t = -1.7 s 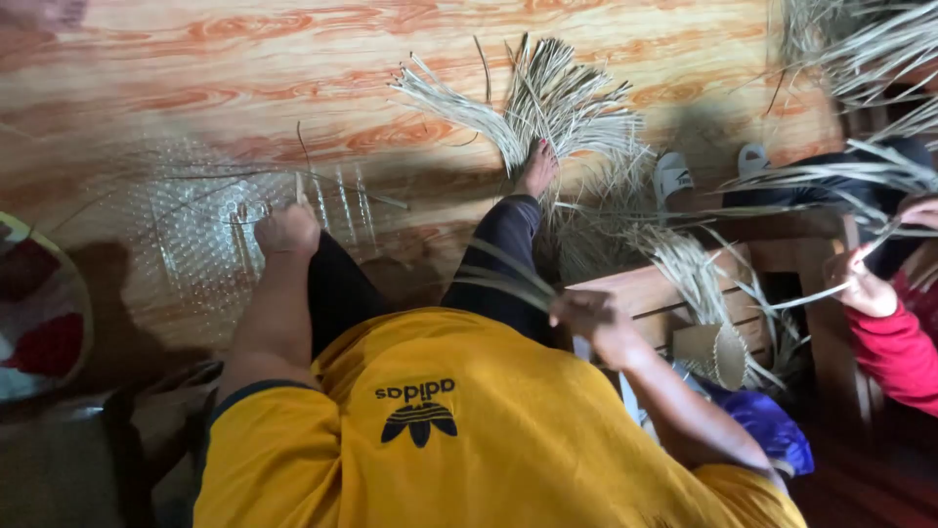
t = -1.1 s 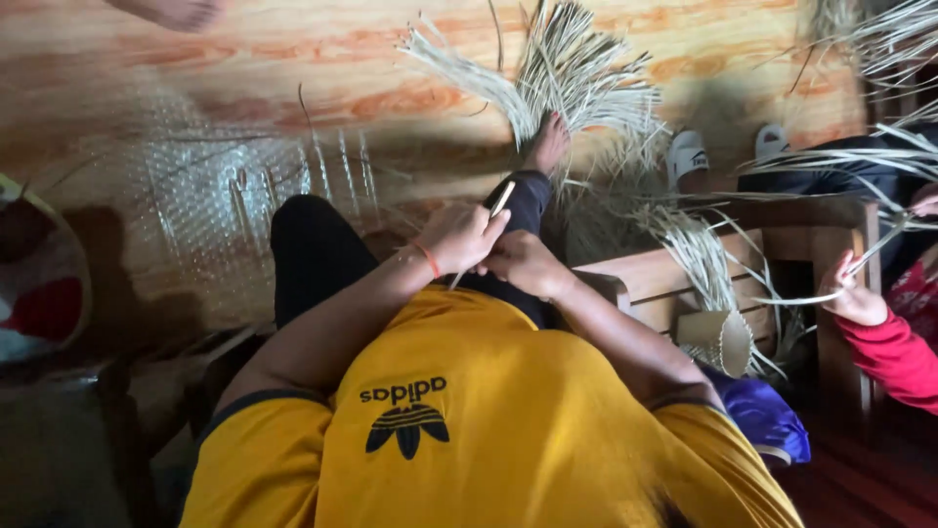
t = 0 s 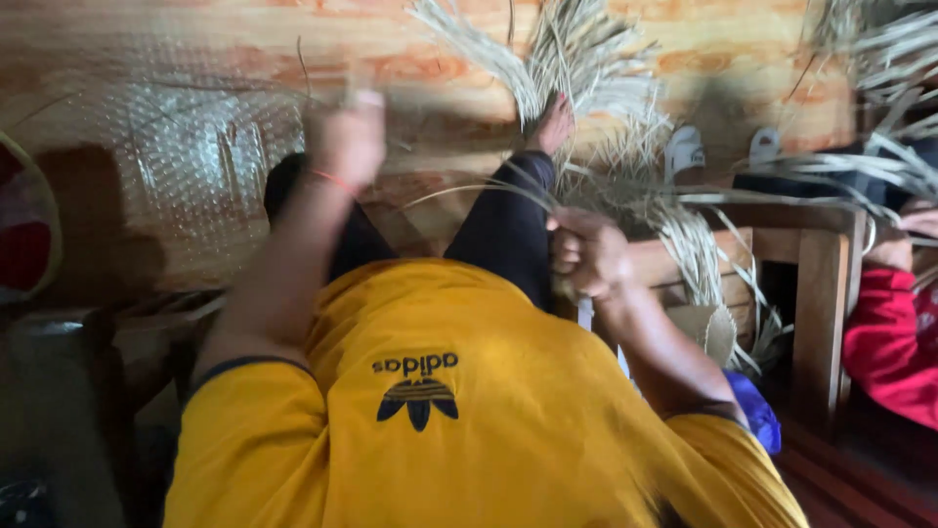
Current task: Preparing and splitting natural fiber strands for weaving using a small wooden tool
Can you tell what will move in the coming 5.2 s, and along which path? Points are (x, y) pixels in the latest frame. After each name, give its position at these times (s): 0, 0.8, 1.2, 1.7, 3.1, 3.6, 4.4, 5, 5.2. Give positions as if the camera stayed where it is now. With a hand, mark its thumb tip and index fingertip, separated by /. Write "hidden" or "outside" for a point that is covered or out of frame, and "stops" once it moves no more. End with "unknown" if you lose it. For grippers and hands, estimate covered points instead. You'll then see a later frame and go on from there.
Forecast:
small flat wooden tool: (356, 91) (518, 135) (435, 94) (263, 77) (318, 124) (507, 149) (473, 116) (501, 159) (488, 147)
small bunch of pale fiber strands: (506, 186) (510, 199) (480, 195) (525, 212) (534, 237) (560, 142) (532, 163) (541, 161) (533, 165)
left hand: (369, 96)/(355, 119) (530, 142)/(523, 135) (451, 97)/(437, 114) (309, 110)/(310, 105) (336, 138)/(330, 165) (548, 157)/(536, 183) (533, 121)/(514, 165) (545, 167)/(529, 196) (535, 156)/(512, 198)
right hand: (558, 207)/(557, 226) (513, 193)/(516, 199) (518, 223)/(510, 232) (601, 243)/(594, 248) (579, 231)/(571, 250) (558, 165)/(543, 185) (548, 208)/(530, 221) (550, 203)/(529, 210) (544, 204)/(526, 211)

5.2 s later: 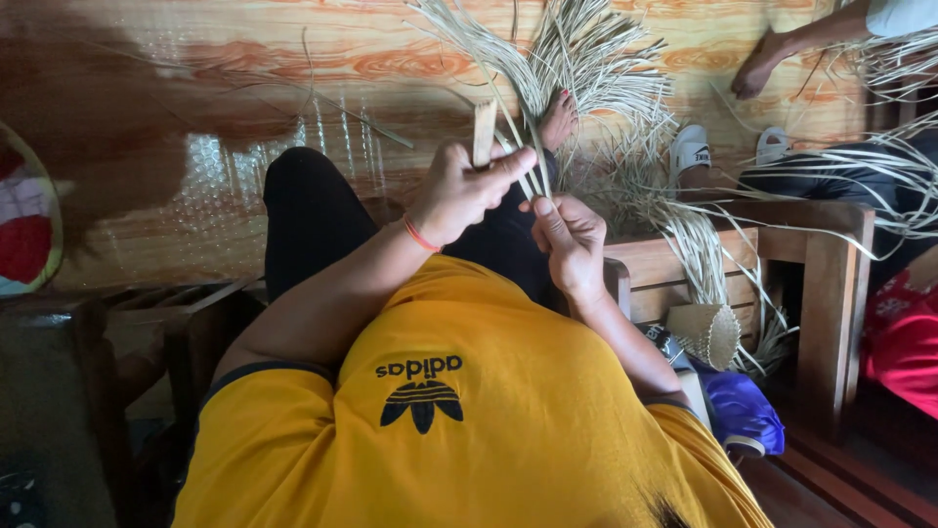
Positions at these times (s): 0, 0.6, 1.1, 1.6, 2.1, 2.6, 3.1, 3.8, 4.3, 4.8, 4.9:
small flat wooden tool: (484, 141) (433, 108) (405, 85) (536, 192) (524, 179) (411, 130) (327, 88) (516, 171) (510, 144) (454, 107) (435, 95)
small bunch of pale fiber strands: (531, 158) (505, 164) (515, 171) (511, 240) (474, 248) (462, 225) (475, 202) (518, 274) (506, 212) (477, 187) (469, 187)
left hand: (532, 150)/(509, 193) (488, 113)/(504, 118) (428, 87)/(447, 110) (539, 203)/(511, 211) (530, 184)/(508, 205) (417, 140)/(407, 171) (339, 116)/(332, 125) (530, 174)/(533, 172) (524, 151)/(520, 165) (465, 118)/(467, 102) (443, 112)/(447, 91)
right hand: (542, 199)/(524, 206) (537, 213)/(523, 224) (533, 198)/(523, 214) (505, 242)/(511, 247) (497, 238)/(495, 259) (519, 262)/(507, 280) (563, 229)/(552, 241) (512, 211)/(516, 211) (507, 209)/(512, 208) (512, 220)/(507, 213) (518, 223)/(513, 218)

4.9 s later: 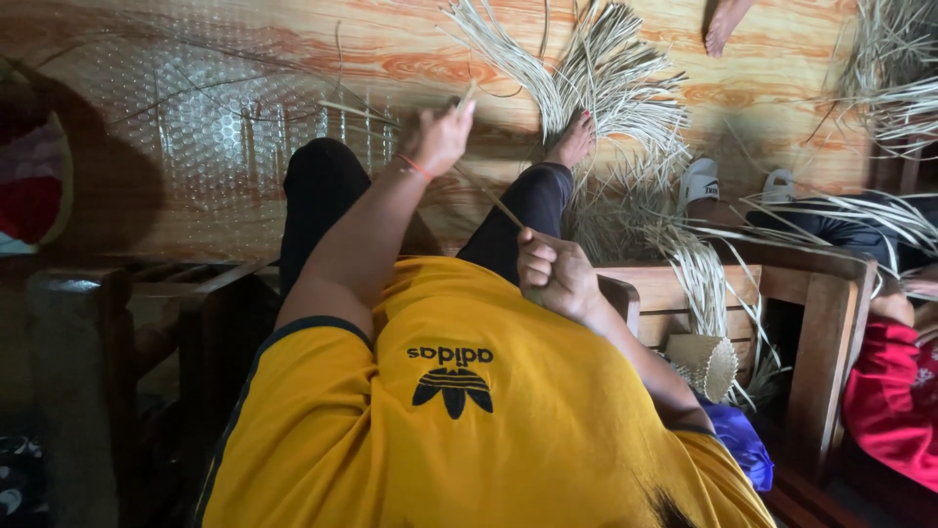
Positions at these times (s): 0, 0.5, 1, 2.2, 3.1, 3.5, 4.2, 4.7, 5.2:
small flat wooden tool: (463, 103) (367, 94) hidden (507, 139) (380, 72) (550, 197) (436, 111) (313, 59) (537, 196)
small bunch of pale fiber strands: (487, 195) (479, 220) (515, 229) (507, 228) (528, 166) (540, 297) (497, 224) (521, 238) (523, 226)
left hand: (469, 120)/(475, 100) (383, 103)/(373, 111) (481, 121)/(470, 155) (509, 146)/(499, 172) (408, 99)/(420, 93) (562, 198)/(549, 200) (446, 116)/(442, 134) (319, 63)/(302, 60) (536, 200)/(512, 209)
right hand: (532, 236)/(527, 231) (577, 276)/(570, 285) (539, 254)/(540, 266) (530, 254)/(522, 277) (590, 214)/(581, 227) (537, 224)/(545, 234) (526, 249)/(516, 259) (587, 292)/(574, 301) (524, 220)/(522, 238)

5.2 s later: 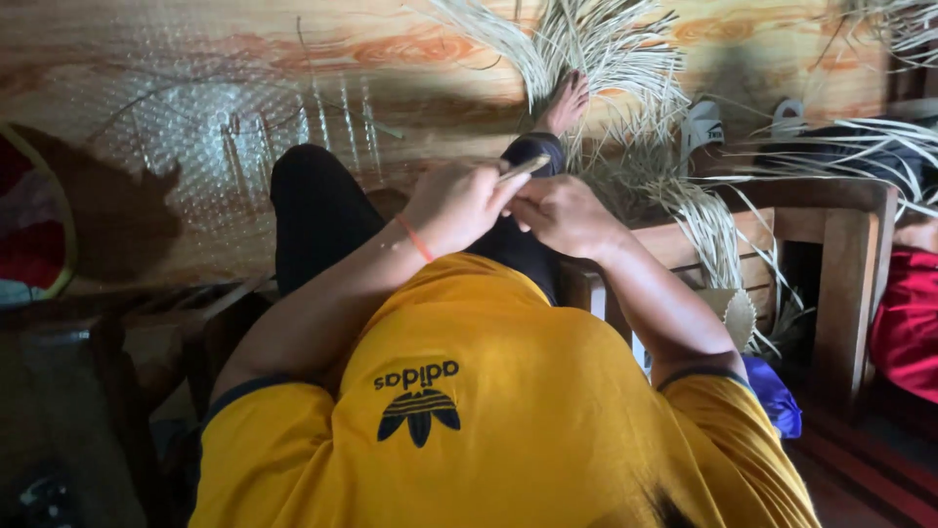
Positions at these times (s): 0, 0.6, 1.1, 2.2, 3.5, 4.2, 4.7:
small flat wooden tool: (519, 172) (189, 87) hidden (385, 96) (509, 169) (529, 109) (542, 71)
small bunch of pale fiber strands: (509, 205) (398, 150) (480, 179) (473, 157) (408, 192) (500, 204) (507, 174)
left hand: (519, 176)/(496, 189) (169, 60)/(176, 65) unknown
right hand: (509, 199)/(510, 218) (575, 207)/(581, 224) (721, 226)/(706, 220) (542, 200)/(540, 212) (482, 233)/(478, 250) (491, 181)/(470, 206) (502, 169)/(486, 181)

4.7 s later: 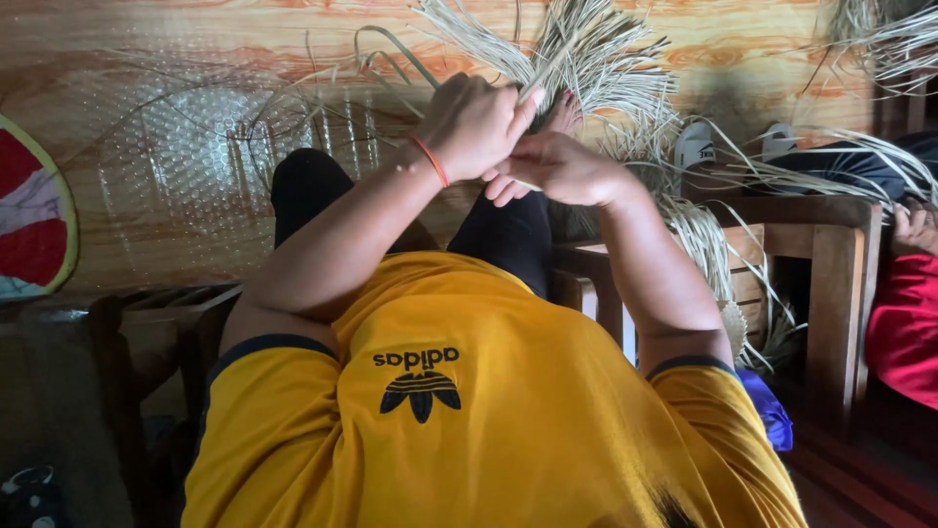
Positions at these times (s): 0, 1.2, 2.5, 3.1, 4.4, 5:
small flat wooden tool: (539, 79) (518, 125) (375, 146) (544, 145) (398, 124) (508, 132)
small bunch of pale fiber strands: (506, 176) (420, 142) (552, 241) (522, 224) (580, 219) (521, 218)
left hand: (540, 95)/(506, 125) (517, 144)/(499, 162) (386, 159)/(379, 173) (553, 167)/(524, 199) (403, 136)/(403, 152) (517, 141)/(489, 168)
right hand: (501, 170)/(485, 183) (490, 201)/(490, 222) (839, 328)/(853, 331) (521, 203)/(533, 238) (766, 262)/(761, 284) (494, 185)/(496, 193)

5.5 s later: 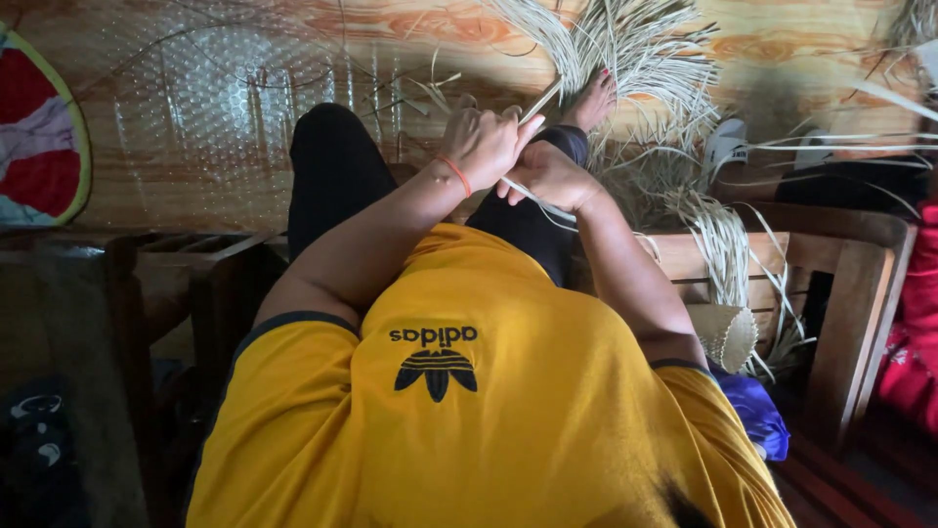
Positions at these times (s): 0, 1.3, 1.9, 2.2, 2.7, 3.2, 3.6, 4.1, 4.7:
small flat wooden tool: (535, 107) (349, 32) (536, 130) (536, 132) (517, 125) (441, 84) (362, 69) (288, 50) (473, 94)
small bunch of pale fiber strands: (528, 195) (443, 145) (506, 184) (512, 195) (504, 185) (488, 164) (462, 164) (463, 153) (549, 147)
left hand: (541, 122)/(509, 132) (373, 22)/(351, 69) (540, 135)/(514, 159) (542, 149)/(516, 181) (521, 143)/(505, 161) (440, 98)/(434, 112) (354, 102)/(354, 111) (297, 72)/(293, 87) (479, 107)/(454, 104)
right hand: (500, 176)/(495, 187) (531, 193)/(527, 202) (514, 185)/(514, 200) (507, 191)/(507, 211) (506, 187)/(510, 207) (534, 188)/(535, 203) (549, 198)/(551, 212) (626, 201)/(619, 207) (456, 164)/(450, 159)

